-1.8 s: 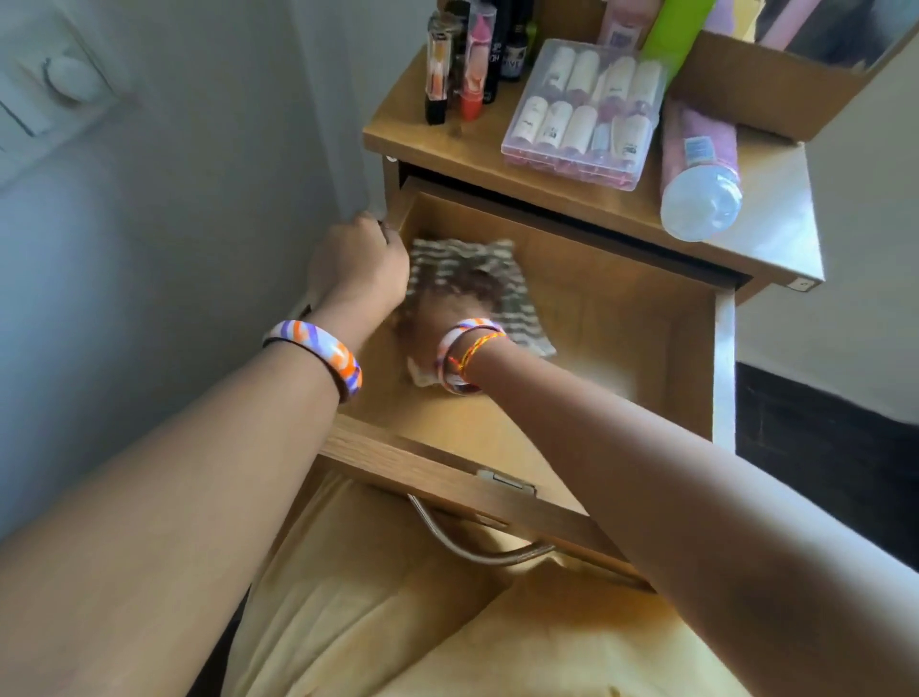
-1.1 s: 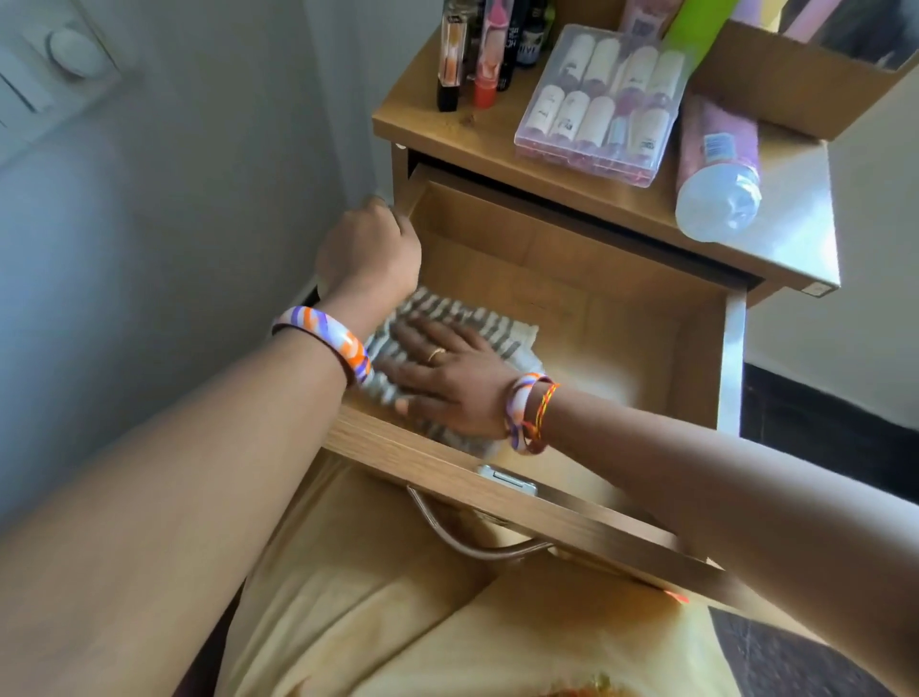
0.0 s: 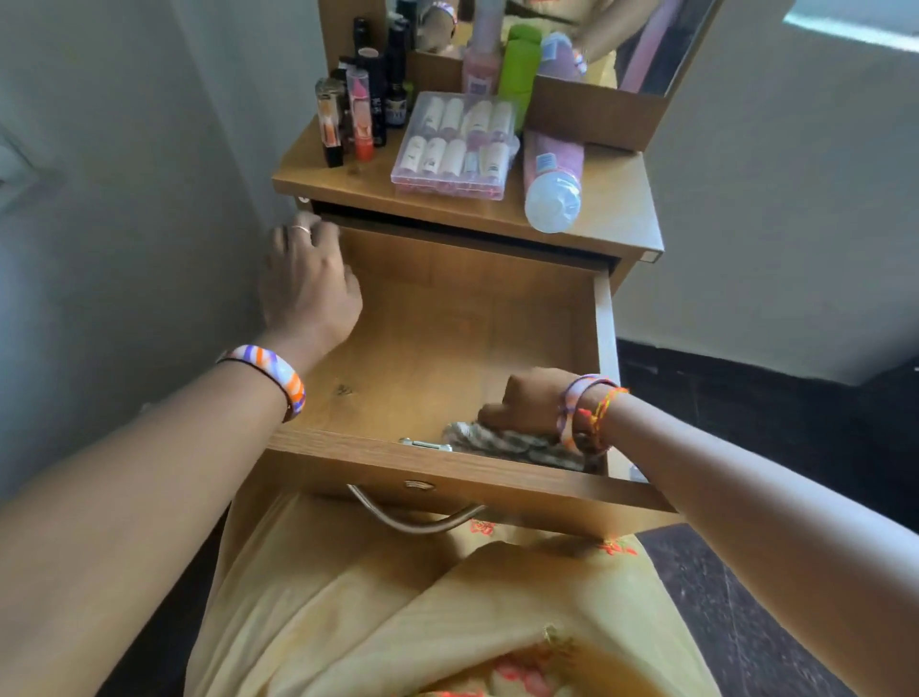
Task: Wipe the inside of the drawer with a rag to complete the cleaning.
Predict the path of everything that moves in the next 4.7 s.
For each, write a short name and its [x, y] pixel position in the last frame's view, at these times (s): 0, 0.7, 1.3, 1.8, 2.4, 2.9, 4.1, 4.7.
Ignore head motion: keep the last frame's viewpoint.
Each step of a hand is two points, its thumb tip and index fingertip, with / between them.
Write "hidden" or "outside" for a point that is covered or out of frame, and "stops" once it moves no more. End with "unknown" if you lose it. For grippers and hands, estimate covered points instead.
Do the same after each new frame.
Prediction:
grey and white checked rag: [517, 446] [565, 382] [574, 339] [575, 361] [569, 303] [584, 346] [557, 282] [410, 252]
left hand: [335, 268]/[325, 239] [495, 347]/[496, 349] [478, 350]/[479, 354] [469, 354]/[474, 359] [468, 354]/[470, 356] [464, 349]/[467, 353] [441, 306]/[439, 304] [302, 265]/[290, 254]
right hand: [475, 409]/[518, 426] [576, 405]/[609, 321] [585, 361]/[609, 330] [610, 413]/[608, 378] [581, 324]/[597, 305] [606, 383]/[611, 379] [592, 306]/[586, 317] [410, 270]/[410, 243]

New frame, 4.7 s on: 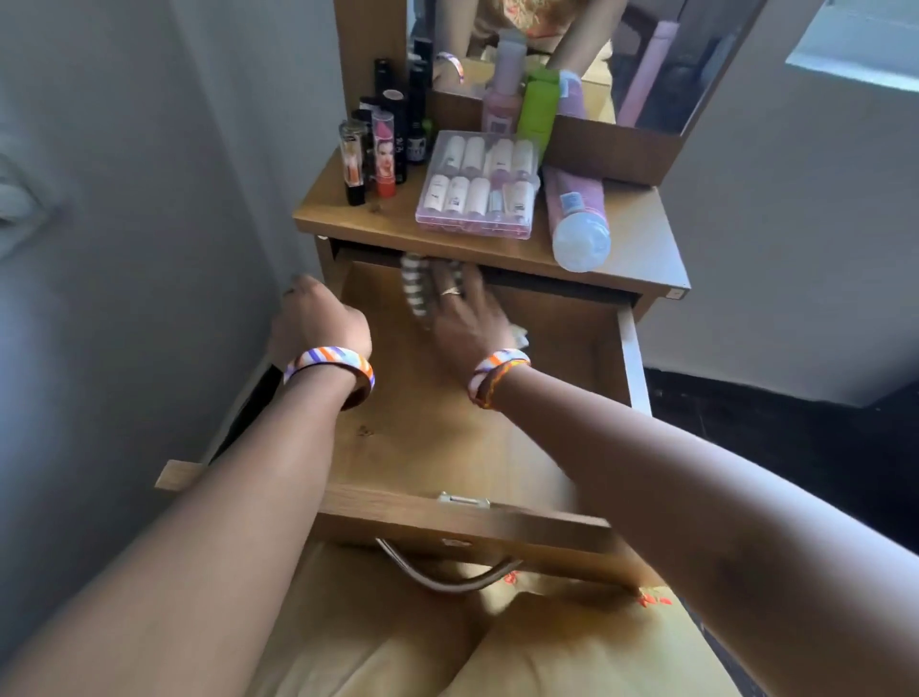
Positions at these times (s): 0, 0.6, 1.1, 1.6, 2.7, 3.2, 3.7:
grey and white checked rag: [428, 287] [546, 339] [435, 357] [293, 379] [345, 442] [463, 462] [555, 422]
left hand: [320, 304]/[307, 291] [316, 312]/[306, 289] [303, 314]/[324, 337] [224, 271]/[273, 338] [332, 287]/[307, 329] [321, 288]/[297, 314] [337, 330]/[339, 288]
right hand: [430, 307]/[426, 277] [510, 355]/[501, 331] [437, 338]/[429, 344] [268, 394]/[274, 347] [320, 437]/[318, 438] [487, 487]/[449, 473] [568, 405]/[550, 400]

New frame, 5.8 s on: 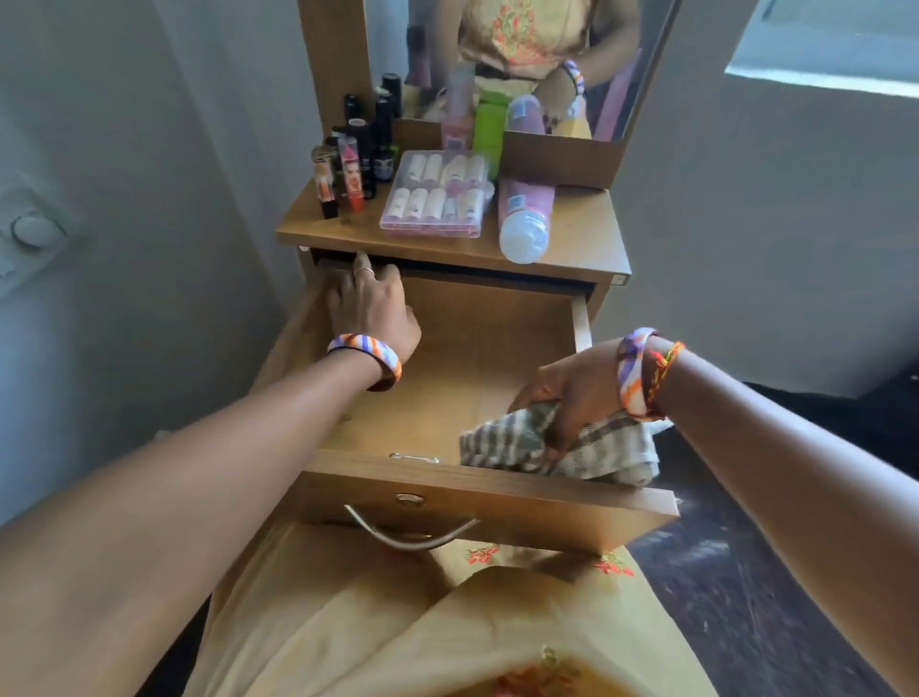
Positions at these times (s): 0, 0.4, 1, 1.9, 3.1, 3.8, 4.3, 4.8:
grey and white checked rag: [560, 448] [547, 312] [550, 303] [526, 286] [388, 415] [458, 349] [456, 341] [449, 355]
left hand: [398, 304]/[385, 277] [457, 338]/[463, 335] [453, 349]/[458, 346] [309, 294]/[293, 287] [305, 253]/[311, 269] [443, 312]/[446, 319] [434, 312]/[438, 304] [413, 288]/[407, 300]
right hand: [565, 393]/[549, 400] [570, 316]/[546, 299] [579, 293]/[567, 277] [544, 306]/[537, 296] [391, 334]/[439, 286] [483, 295]/[447, 312] [476, 331]/[478, 322] [475, 315]/[476, 314]

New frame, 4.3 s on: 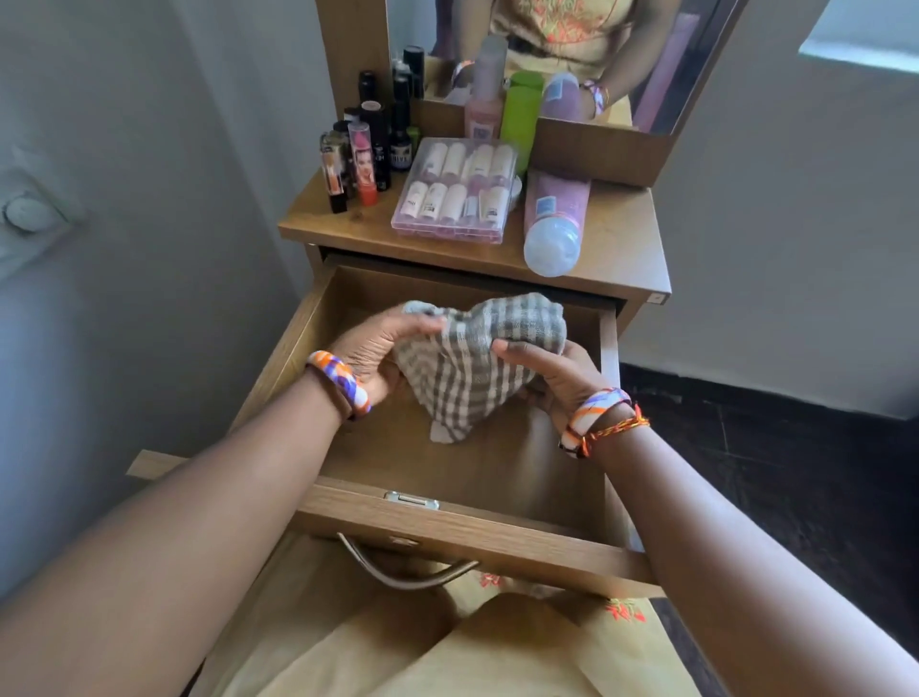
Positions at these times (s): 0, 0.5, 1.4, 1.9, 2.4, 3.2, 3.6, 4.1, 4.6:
grey and white checked rag: [468, 359] [460, 371] [464, 406] [456, 336] [504, 312] [485, 280] [489, 246] [473, 248] [464, 269]
left hand: [445, 325]/[450, 318] [424, 295]/[417, 308] [454, 320]/[454, 329] [399, 188]/[446, 238] [375, 233]/[469, 317] [428, 200]/[427, 191] [422, 194]/[383, 127] [405, 209]/[396, 178] [462, 156]/[407, 184]
right hand: [490, 350]/[494, 338] [491, 332]/[492, 327] [466, 350]/[488, 307] [531, 328]/[508, 314] [569, 214]/[517, 219] [534, 226]/[529, 225] [558, 227]/[595, 153] [557, 206]/[561, 194] [520, 258]/[516, 240]

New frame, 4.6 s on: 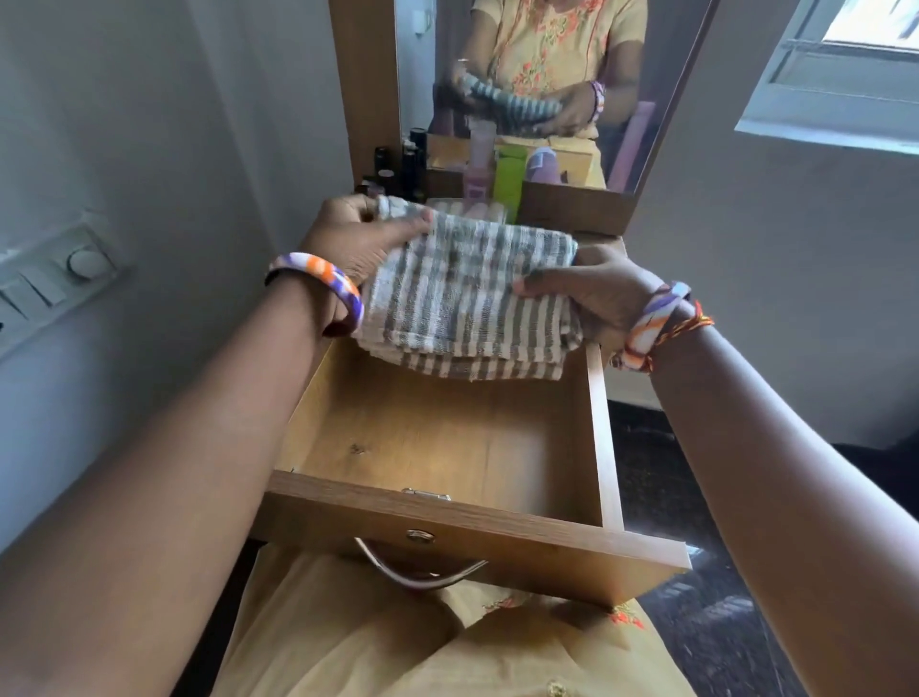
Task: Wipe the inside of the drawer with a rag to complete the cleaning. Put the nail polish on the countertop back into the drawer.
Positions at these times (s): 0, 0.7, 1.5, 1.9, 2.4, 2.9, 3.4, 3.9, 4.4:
grey and white checked rag: [468, 295] [484, 241] [621, 251] [615, 266] [632, 211] [625, 254] [609, 245] [600, 257] [600, 257]
left hand: [465, 208]/[420, 232] [474, 172]/[489, 216] [588, 164]/[568, 166] [621, 242]/[621, 225] [635, 205]/[633, 165] [621, 243]/[626, 229] [603, 287]/[602, 250] [611, 207]/[625, 208] [397, 141]/[412, 141]
right hand: [513, 288]/[509, 274] [463, 279]/[479, 186] [610, 266]/[639, 214] [608, 256]/[623, 228] [637, 225]/[646, 173] [625, 263]/[627, 235] [614, 266]/[606, 262] [630, 213]/[625, 205] [474, 183]/[457, 178]

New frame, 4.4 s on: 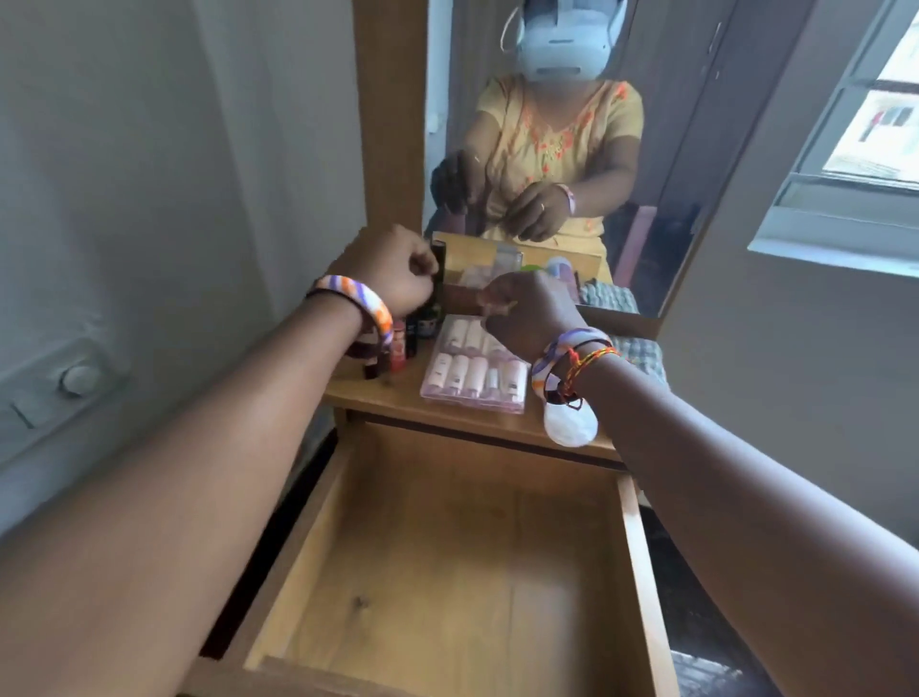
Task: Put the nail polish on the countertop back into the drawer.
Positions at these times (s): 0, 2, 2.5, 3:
green nail polish bottle: hidden [436, 270] [453, 227] [453, 405]
orange nail polish bottle: hidden [409, 274] [409, 221] [412, 389]
left hand: [422, 274]/[436, 272] [409, 221]/[385, 222] [417, 144]/[385, 152] [442, 315]/[413, 333]
right hand: [499, 315]/[481, 307] [465, 226]/[451, 225] [479, 182]/[474, 178] [474, 328]/[453, 323]

